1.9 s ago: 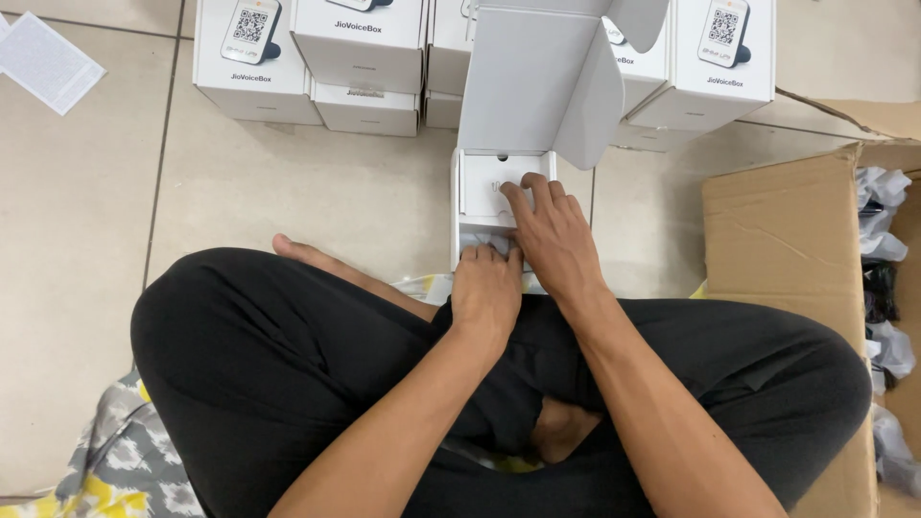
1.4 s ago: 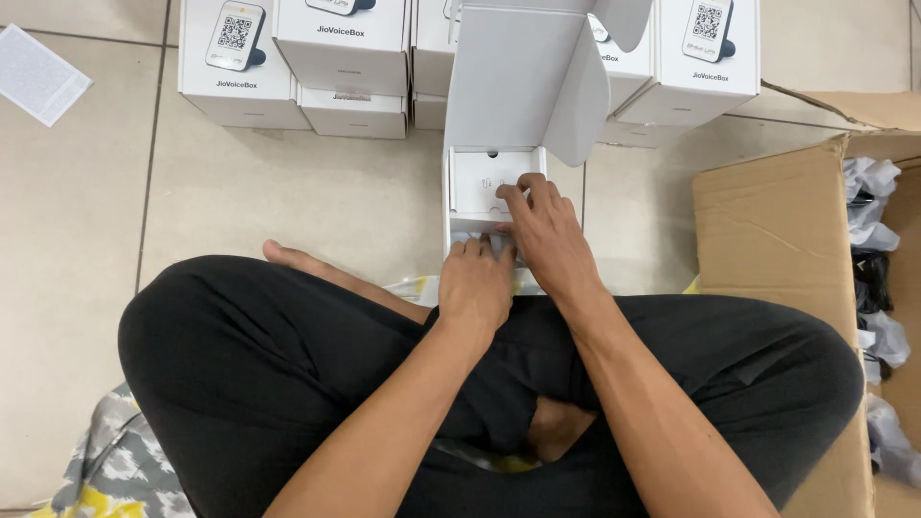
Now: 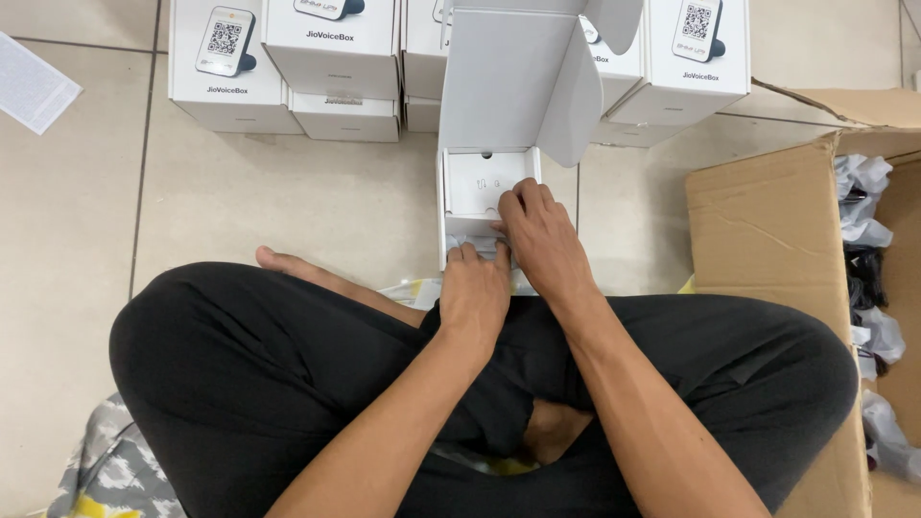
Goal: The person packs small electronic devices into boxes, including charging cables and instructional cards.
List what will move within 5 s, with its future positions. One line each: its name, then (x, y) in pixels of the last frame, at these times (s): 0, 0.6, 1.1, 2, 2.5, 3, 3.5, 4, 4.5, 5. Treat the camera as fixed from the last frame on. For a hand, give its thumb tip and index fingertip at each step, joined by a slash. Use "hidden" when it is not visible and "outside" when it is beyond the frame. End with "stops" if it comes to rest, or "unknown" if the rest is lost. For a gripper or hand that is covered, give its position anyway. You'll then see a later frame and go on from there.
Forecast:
white JioVoiceBox box: (492, 194) (494, 196) (498, 198) (502, 198) (509, 202) (500, 202) (502, 201) (495, 199) stops
left hand: (489, 276)/(492, 250) (497, 287)/(492, 264) (493, 272)/(489, 260) (485, 274)/(483, 273) (491, 278)/(486, 272) (492, 274)/(486, 274) (490, 281)/(489, 270) (502, 263)/(509, 229) (500, 268)/(503, 234) (499, 253)/(508, 210)
right hand: (496, 223)/(506, 213) (508, 226)/(506, 207) (499, 230)/(505, 207) (515, 224)/(510, 205) (537, 232)/(519, 202) (529, 230)/(526, 188) (524, 240)/(553, 165) (531, 224)/(549, 183) (530, 219)/(548, 181) (528, 230)/(543, 189)

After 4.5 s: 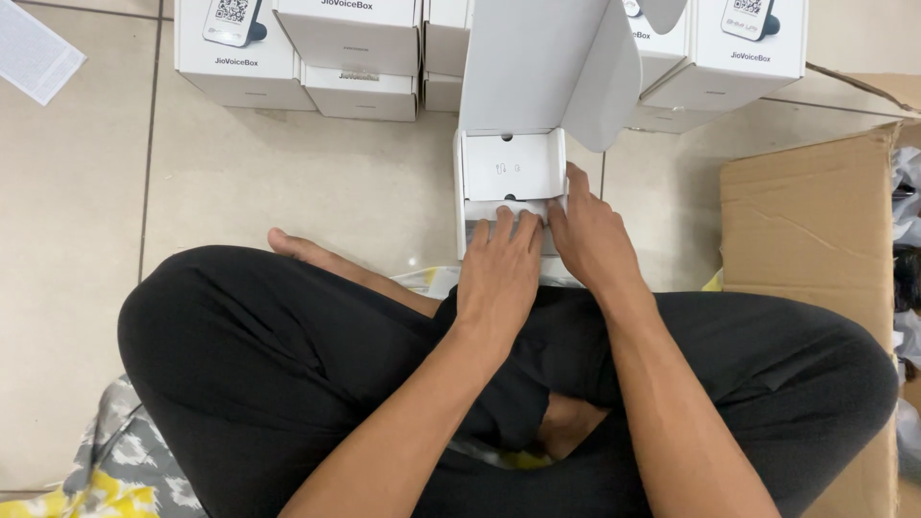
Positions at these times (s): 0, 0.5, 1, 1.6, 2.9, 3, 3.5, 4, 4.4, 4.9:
white JioVoiceBox box: (512, 181) (515, 179) (505, 184) (508, 184) (513, 176) (505, 179) (479, 188) stops
left hand: (523, 259)/(527, 223) (521, 243)/(532, 197) (523, 237)/(517, 221) (538, 289)/(531, 237) (531, 289)/(519, 245) (531, 286)/(517, 242) (549, 271)/(534, 236) outside outside outside
right hand: (555, 207)/(575, 167) (553, 219)/(569, 175) (553, 216)/(562, 189) (545, 229)/(562, 193) (546, 230)/(581, 141) (551, 233)/(578, 153) (618, 276)/(639, 225) outside outside outside

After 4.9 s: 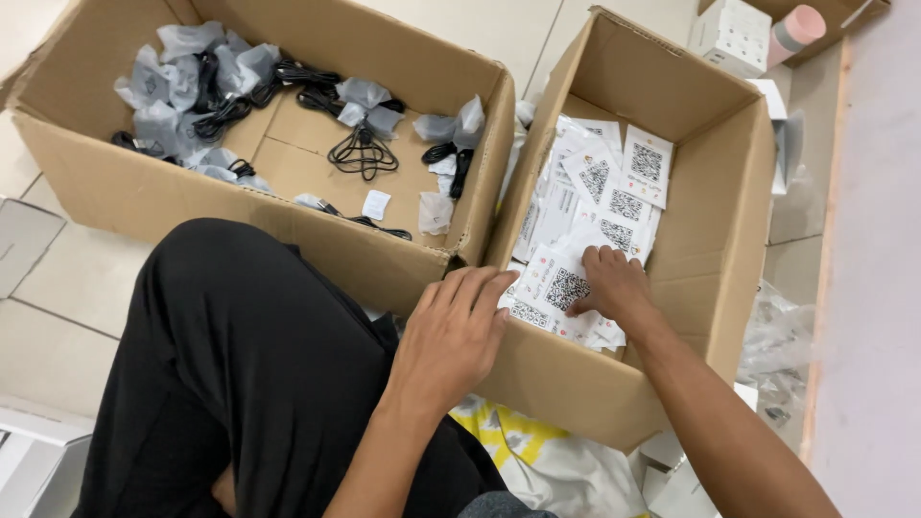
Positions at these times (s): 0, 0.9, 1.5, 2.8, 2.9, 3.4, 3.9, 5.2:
white JioVoiceBox box: (32, 460) (32, 460) (32, 460) (32, 460) (32, 460) outside outside outside
QR code card: (564, 291) hidden outside outside outside outside outside hidden
left hand: (503, 314)/(507, 276) outside/(179, 468) outside outside outside outside outside outside
right hand: (569, 320)/(591, 267) (336, 378)/(313, 291) outside outside outside outside outside outside

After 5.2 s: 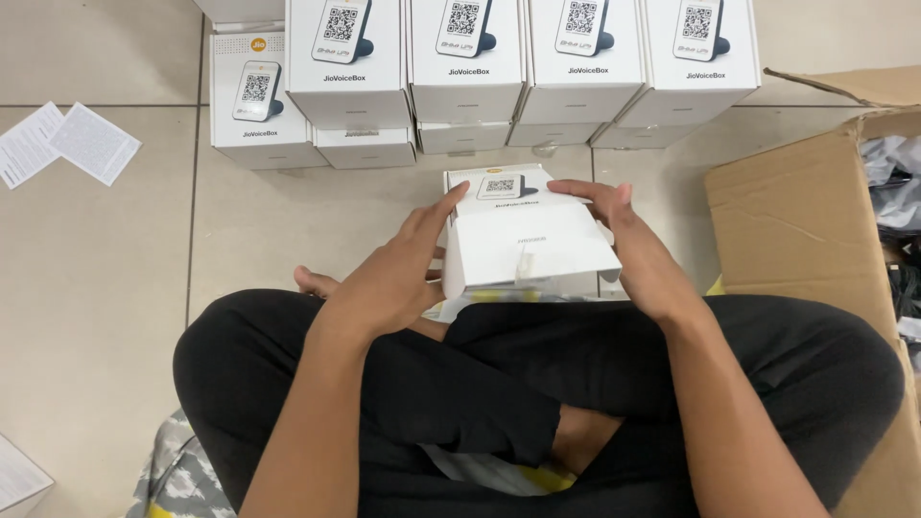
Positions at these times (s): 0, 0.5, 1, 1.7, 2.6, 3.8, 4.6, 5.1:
white JioVoiceBox box: (525, 233) (506, 247) (499, 258) (503, 245) (502, 242) (520, 230) (504, 212) (507, 233)
left hand: (452, 299)/(463, 186) (486, 322)/(437, 233) (481, 299)/(441, 314) (482, 283)/(445, 291) (484, 295)/(456, 287) (467, 248)/(450, 222) (472, 258)/(454, 236) (451, 276)/(440, 248)
right hand: (633, 179)/(557, 185) (533, 281)/(547, 211) (535, 267)/(564, 258) (528, 264)/(559, 294) (524, 275)/(544, 273) (591, 240)/(567, 244) (545, 262)/(555, 241) (556, 278)/(550, 267)

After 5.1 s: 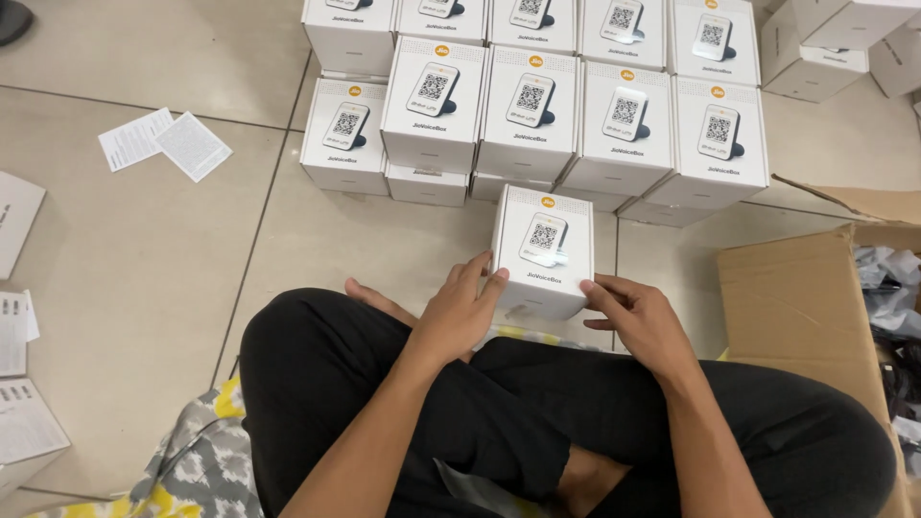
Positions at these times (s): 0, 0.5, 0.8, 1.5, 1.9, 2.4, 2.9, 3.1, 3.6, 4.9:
white JioVoiceBox box: (544, 250) (500, 244) (384, 170) (308, 91) (324, 88) (350, 87) stops
left hand: (501, 273)/(488, 255) (425, 298)/(411, 254) (259, 246)/(266, 191) (218, 106)/(232, 91) (251, 98)/(258, 87) (388, 138)/(355, 85) (570, 254)/(558, 219) (573, 259)/(556, 220) (572, 251)/(551, 211) outside
right hand: (588, 287)/(579, 282) (550, 314)/(558, 286) (421, 265)/(438, 227) (363, 304)/(370, 266) (398, 308)/(401, 287) (513, 256)/(514, 233) (635, 263)/(652, 231) (619, 257)/(635, 224) (622, 259)/(638, 225) outside

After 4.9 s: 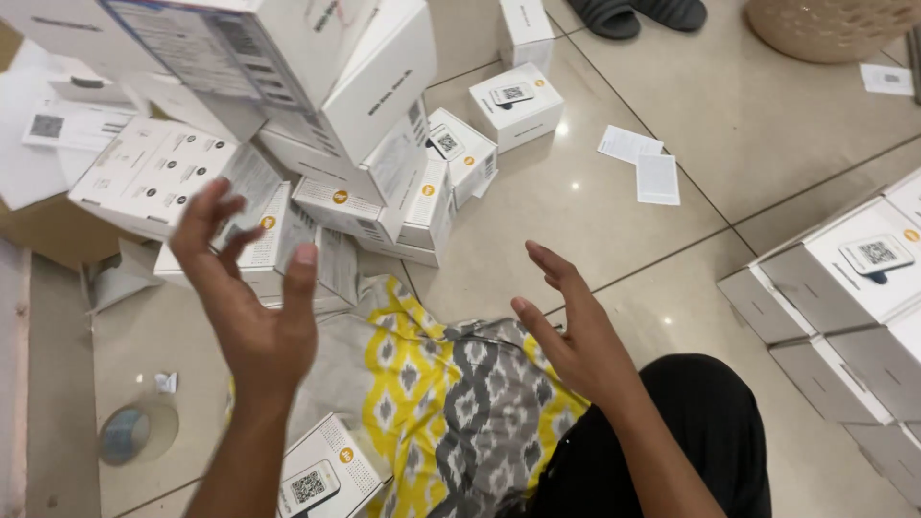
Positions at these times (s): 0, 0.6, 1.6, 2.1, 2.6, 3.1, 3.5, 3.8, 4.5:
white JioVoiceBox box: (173, 180) (173, 180) (277, 145) (202, 185) (731, 377) outside outside outside outside
left hand: (309, 246)/(219, 198) (75, 16)/(55, 1) (310, 210)/(226, 144) (244, 274)/(127, 201) (638, 484)/(659, 320) outside outside/(910, 419) outside outside
right hand: (514, 302)/(534, 246) (564, 301)/(577, 269) (583, 306)/(596, 285) (582, 293)/(592, 275) outside/(770, 374) outside outside outside outside

